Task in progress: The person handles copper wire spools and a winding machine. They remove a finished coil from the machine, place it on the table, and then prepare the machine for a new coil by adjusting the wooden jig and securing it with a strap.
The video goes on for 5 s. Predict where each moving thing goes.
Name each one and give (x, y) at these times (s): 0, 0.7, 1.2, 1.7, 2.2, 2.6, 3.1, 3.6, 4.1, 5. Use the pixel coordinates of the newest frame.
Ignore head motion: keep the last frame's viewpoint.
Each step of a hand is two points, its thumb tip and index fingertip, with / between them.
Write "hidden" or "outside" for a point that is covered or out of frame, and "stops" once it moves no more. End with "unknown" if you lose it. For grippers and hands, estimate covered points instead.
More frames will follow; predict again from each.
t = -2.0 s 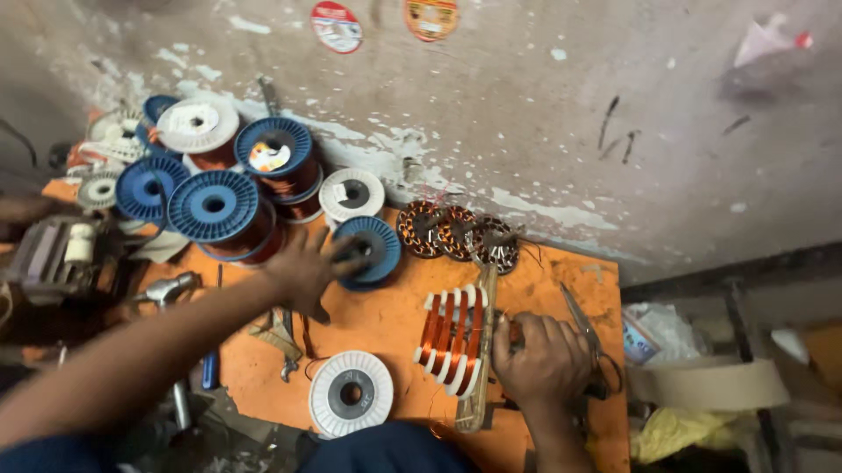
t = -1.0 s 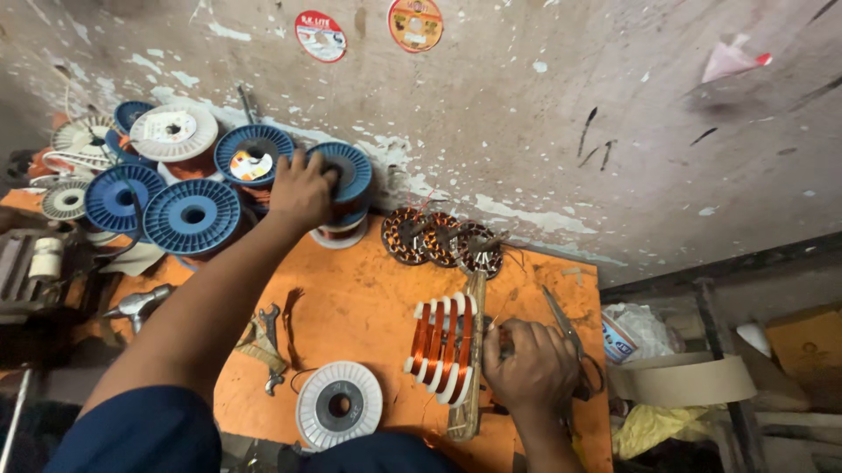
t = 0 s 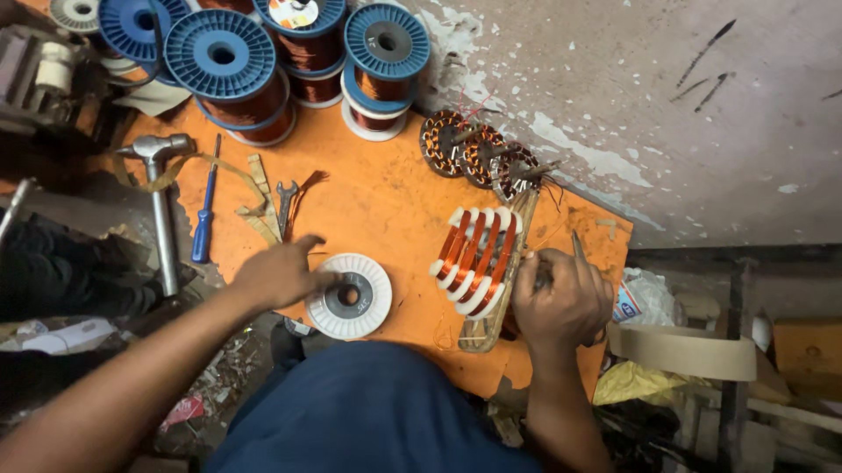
white spool of copper wire: (349, 296) (351, 315) (356, 319) (328, 402) (303, 423) (327, 388) (360, 405) (339, 405) (325, 412) hidden
left hand: (333, 280)/(312, 242) (329, 323)/(313, 315) (358, 265)/(361, 277) (269, 345)/(278, 355) (269, 398)/(273, 402) outside outside outside outside (456, 336)/(453, 332)
right hand: (534, 255)/(543, 259) (395, 362)/(396, 325) (354, 346)/(360, 320) (336, 441)/(343, 395) (306, 470)/(307, 428) (319, 415)/(334, 386) (351, 434)/(364, 403) (342, 436)/(341, 419) outside (483, 347)/(481, 358)

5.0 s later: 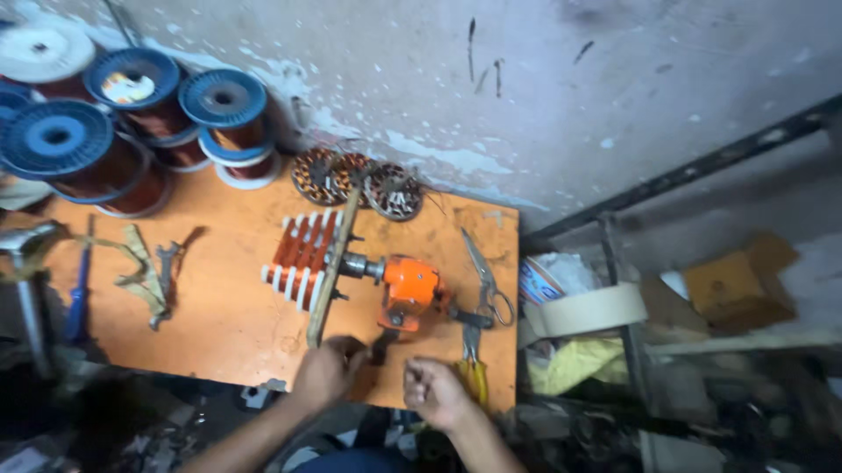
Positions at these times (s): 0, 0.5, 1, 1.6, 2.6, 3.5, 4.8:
yellow-handled pliers: (471, 369) (471, 369) (471, 369) (471, 369) (469, 418) (347, 382) hidden
left hand: (367, 351)/(365, 348) (375, 361)/(370, 354) (351, 386)/(357, 367) (238, 323)/(232, 323) (303, 294)/(326, 303) (328, 306)/(334, 281) unknown
right hand: (407, 359)/(407, 370) (409, 354)/(401, 349) (418, 375)/(415, 370) (429, 371)/(433, 367) (459, 449)/(461, 430) (331, 452)/(333, 404) unknown

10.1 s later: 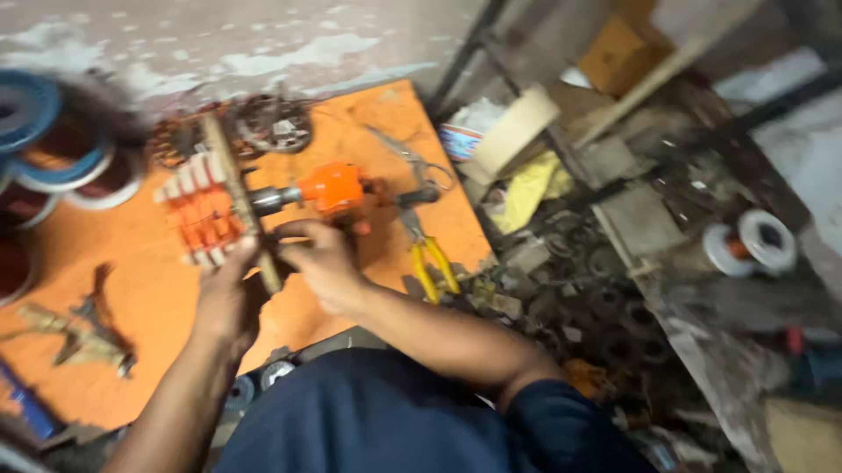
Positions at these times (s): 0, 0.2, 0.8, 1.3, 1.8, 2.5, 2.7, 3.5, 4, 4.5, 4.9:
wound copper wire coil: (203, 213) (204, 212) (208, 208) (212, 206) (213, 205) (220, 195) (218, 192) (235, 195) (235, 202) (219, 203) (216, 203)
wooden jig with white stepped formers: (242, 204) (244, 199) (248, 195) (252, 193) (254, 190) (250, 177) stops
left hand: (246, 243)/(248, 232) (254, 241)/(252, 229) (256, 235)/(259, 228) (259, 234)/(258, 225) (261, 230)/(256, 223) (170, 193)/(188, 217) (167, 183)/(182, 213) (206, 220)/(215, 228) (231, 234)/(224, 221) (229, 221)/(240, 216) (239, 226)/(229, 216)
right hand: (280, 243)/(275, 239) (277, 234)/(274, 234) (287, 237)/(283, 232) (291, 232)/(293, 230) (297, 228)/(294, 227) (283, 174)/(272, 170) (279, 166)/(271, 163) stops

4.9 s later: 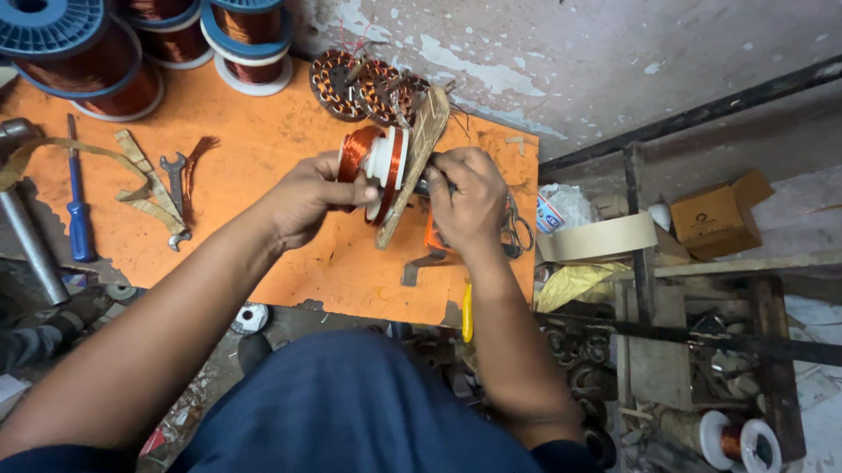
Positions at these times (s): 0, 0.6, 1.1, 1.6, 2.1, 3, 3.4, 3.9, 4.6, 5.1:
wound copper wire coil: (367, 167) (368, 170) (365, 169) (361, 167) (352, 153) (342, 167) (331, 168) (309, 234) (295, 378) (244, 427)
left hand: (373, 197)/(368, 183) (380, 223)/(384, 191) (392, 212)/(370, 191) (372, 187)/(331, 165) (352, 170)/(319, 157) (341, 160)/(310, 159) (329, 149)/(334, 154) (313, 249)/(309, 246) (294, 365)/(276, 337) (207, 449)/(208, 426)
right hand: (434, 170)/(437, 163) (434, 169)/(435, 161) (434, 173)/(439, 163) (433, 174)/(440, 166) (436, 168)/(440, 159) (434, 167)/(436, 158) (435, 170)/(437, 160) (438, 181)/(453, 163) (321, 344)/(297, 340) (268, 406)/(243, 396)

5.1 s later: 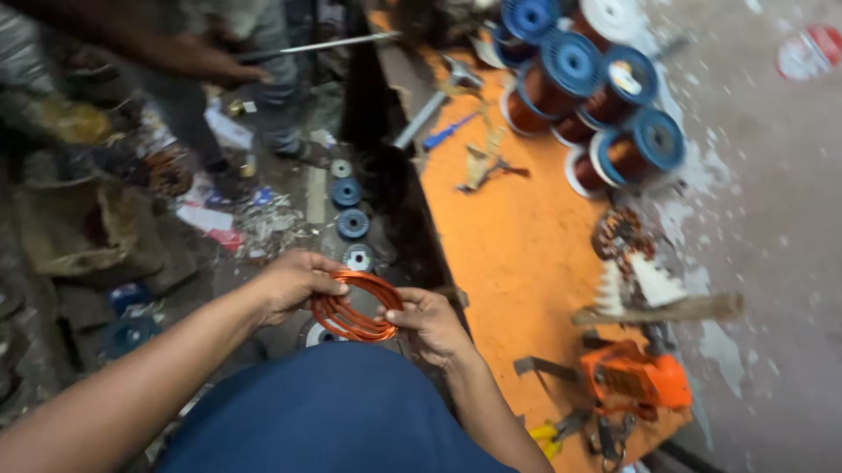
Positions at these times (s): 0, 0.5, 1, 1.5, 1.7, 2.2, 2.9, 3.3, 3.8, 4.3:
wound copper wire coil: (357, 306) (220, 278) (228, 305) (373, 321) (414, 312) (438, 237) (531, 168) (528, 176) stops
wooden jig with white stepped formers: (658, 310) (658, 310) (658, 310) (658, 310) (658, 310) (658, 310) (658, 310) (655, 324) (604, 322) (596, 322)
left hand: (342, 288)/(350, 280) (178, 252)/(234, 279) (218, 305)/(231, 285) (373, 321)/(398, 296) (422, 303)/(431, 280) (427, 215)/(431, 202) (536, 146)/(539, 143) (581, 251)/(583, 258) (593, 302)/(583, 288) (580, 305)/(578, 292)
right hand: (390, 315)/(383, 293) (250, 287)/(222, 271) (243, 337)/(226, 320) (390, 342)/(411, 274) (439, 329)/(467, 277) (490, 315)/(542, 292) (526, 374)/(535, 375) (653, 335)/(700, 336) (545, 354)/(553, 345) (556, 354)/(563, 347)

